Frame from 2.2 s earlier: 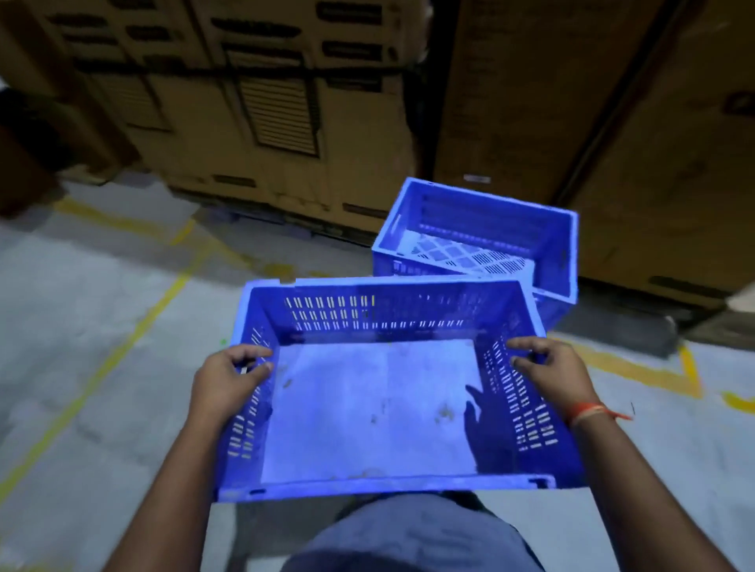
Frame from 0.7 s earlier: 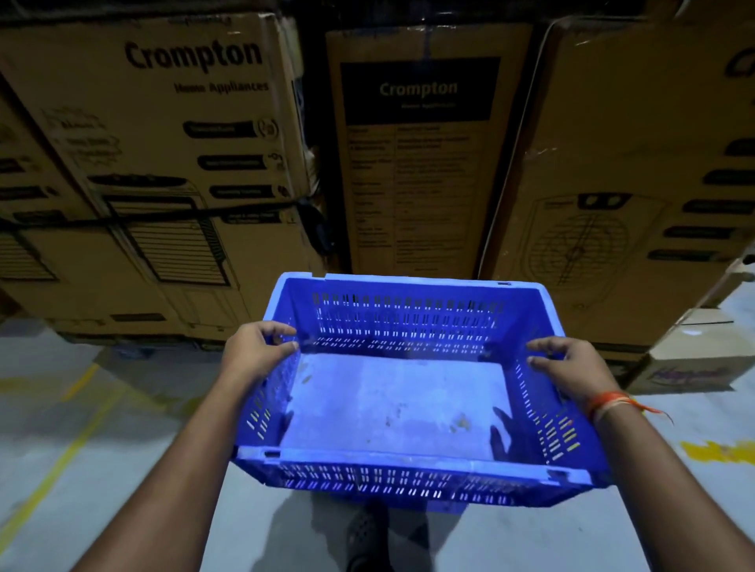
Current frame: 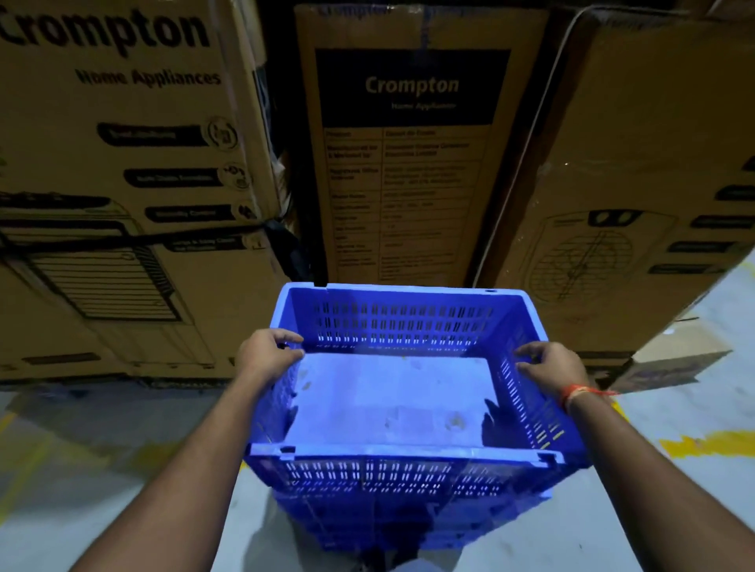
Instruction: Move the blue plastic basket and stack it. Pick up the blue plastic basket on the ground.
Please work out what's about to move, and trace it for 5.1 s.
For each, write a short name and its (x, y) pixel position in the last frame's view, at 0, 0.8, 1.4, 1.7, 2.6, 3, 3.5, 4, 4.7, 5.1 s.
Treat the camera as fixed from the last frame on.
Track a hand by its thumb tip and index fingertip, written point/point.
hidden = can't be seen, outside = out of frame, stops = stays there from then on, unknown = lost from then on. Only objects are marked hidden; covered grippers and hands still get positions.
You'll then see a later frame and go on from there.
blue plastic basket with solid bottom: (407, 387) (418, 400) (418, 399) (423, 402) (431, 404) (432, 403) (430, 399) (431, 397) (425, 395) (417, 401)
left hand: (300, 355)/(299, 346) (301, 375)/(297, 358) (299, 376)/(294, 361) (305, 378)/(300, 364) (306, 377)/(310, 367) (307, 376)/(308, 369) (307, 375)/(307, 368) (307, 375)/(308, 368) (308, 372)/(306, 365) (326, 361)/(321, 343)
right hand: (518, 368)/(516, 358) (526, 373)/(517, 361) (525, 371)/(516, 358) (537, 372)/(523, 366) (540, 378)/(532, 370) (536, 376)/(528, 367) (538, 378)/(528, 369) (536, 376)/(528, 369) (532, 373)/(525, 366) (536, 377)/(541, 363)

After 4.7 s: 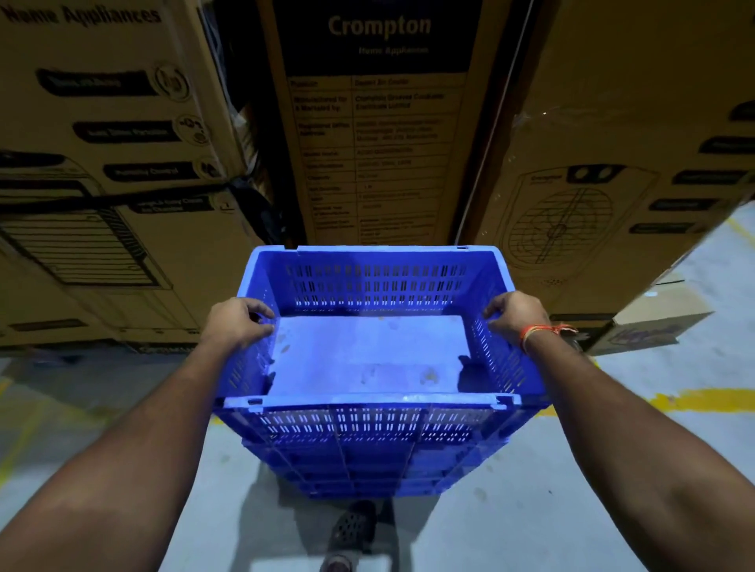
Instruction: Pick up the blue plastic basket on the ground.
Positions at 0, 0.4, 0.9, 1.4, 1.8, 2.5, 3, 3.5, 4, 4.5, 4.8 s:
blue plastic basket with solid bottom: (375, 346) (480, 345) stops
left hand: (272, 329)/(269, 322) (283, 316)/(278, 299) (492, 363)/(505, 350) outside outside outside outside outside outside outside outside
right hand: (493, 327)/(486, 321) (490, 329)/(496, 316) (637, 479)/(641, 460) outside outside outside outside outside outside outside outside

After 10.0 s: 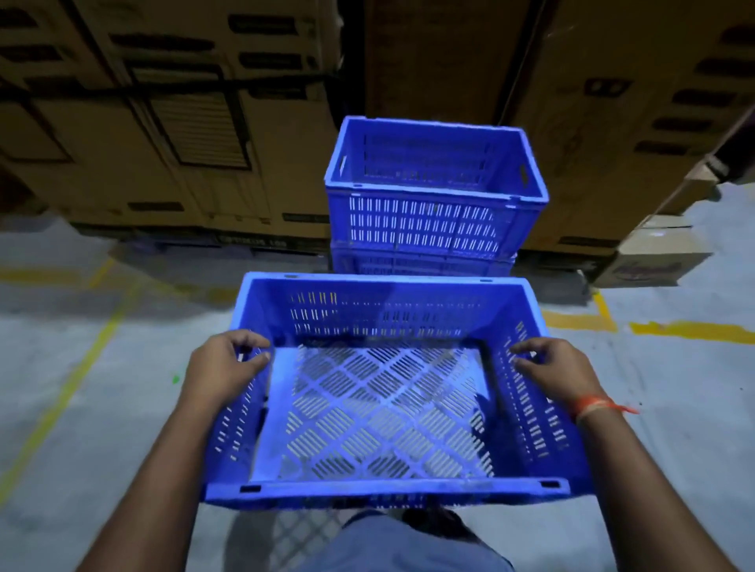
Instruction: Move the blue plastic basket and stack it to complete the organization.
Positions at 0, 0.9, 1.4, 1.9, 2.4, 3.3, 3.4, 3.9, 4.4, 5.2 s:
blue plastic basket with lattice bottom: (389, 389) (426, 175) (450, 115) (452, 114) (450, 116) (444, 118) (445, 117) (450, 117) (448, 118) (447, 122)
left hand: (267, 358)/(266, 350) (285, 106)/(278, 94) (341, 70)/(336, 64) (358, 79)/(350, 68) (360, 86)/(351, 74) (362, 94)/(351, 82) stops
right hand: (517, 365)/(512, 354) (593, 137)/(588, 137) (567, 84)/(560, 86) (546, 88)/(546, 86) (542, 97)/(543, 89) (547, 98)/(546, 91) stops

